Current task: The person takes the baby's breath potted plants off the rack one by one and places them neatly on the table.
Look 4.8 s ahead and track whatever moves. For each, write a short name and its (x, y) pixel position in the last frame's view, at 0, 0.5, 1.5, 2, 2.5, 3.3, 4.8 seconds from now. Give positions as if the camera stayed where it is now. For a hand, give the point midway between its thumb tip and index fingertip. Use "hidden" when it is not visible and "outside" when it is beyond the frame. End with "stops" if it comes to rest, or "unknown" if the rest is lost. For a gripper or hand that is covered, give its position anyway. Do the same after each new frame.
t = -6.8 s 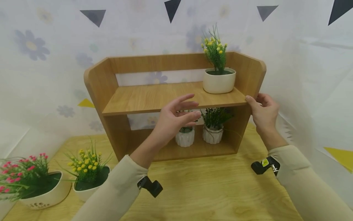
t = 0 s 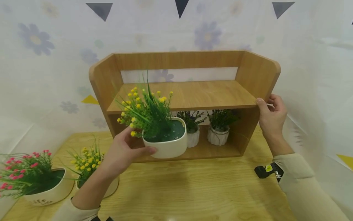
yellow flower plant in oval white pot: (161, 132) (149, 153) (150, 175) stops
left hand: (154, 136) (143, 158) (143, 179) (144, 180) (144, 180) (131, 183) (111, 156)

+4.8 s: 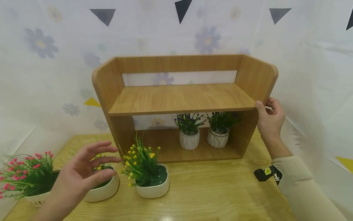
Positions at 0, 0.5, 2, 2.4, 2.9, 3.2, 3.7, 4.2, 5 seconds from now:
left hand: (113, 156) (98, 124) (110, 95) (111, 96) stops
right hand: (261, 99) (261, 100) (261, 100) (261, 100) (260, 100) (260, 101) (267, 104) (245, 124) (212, 142)

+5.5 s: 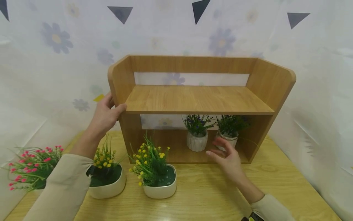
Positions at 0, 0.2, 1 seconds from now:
right hand: (213, 145) (211, 144) (203, 137)

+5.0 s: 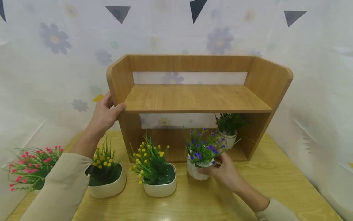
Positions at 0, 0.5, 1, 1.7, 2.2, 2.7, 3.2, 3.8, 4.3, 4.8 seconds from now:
purple flower plant in ribbed white pot: (201, 160) (204, 176) (203, 185) (201, 180) (200, 175) stops
right hand: (203, 157) (206, 172) (208, 183) (205, 177) (201, 174) (202, 173) (206, 173) (222, 166) (231, 154) (233, 144)

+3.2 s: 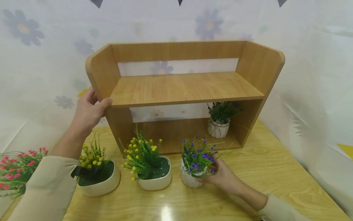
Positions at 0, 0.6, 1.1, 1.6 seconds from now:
right hand: (200, 165) (215, 157) (225, 144) (227, 134)

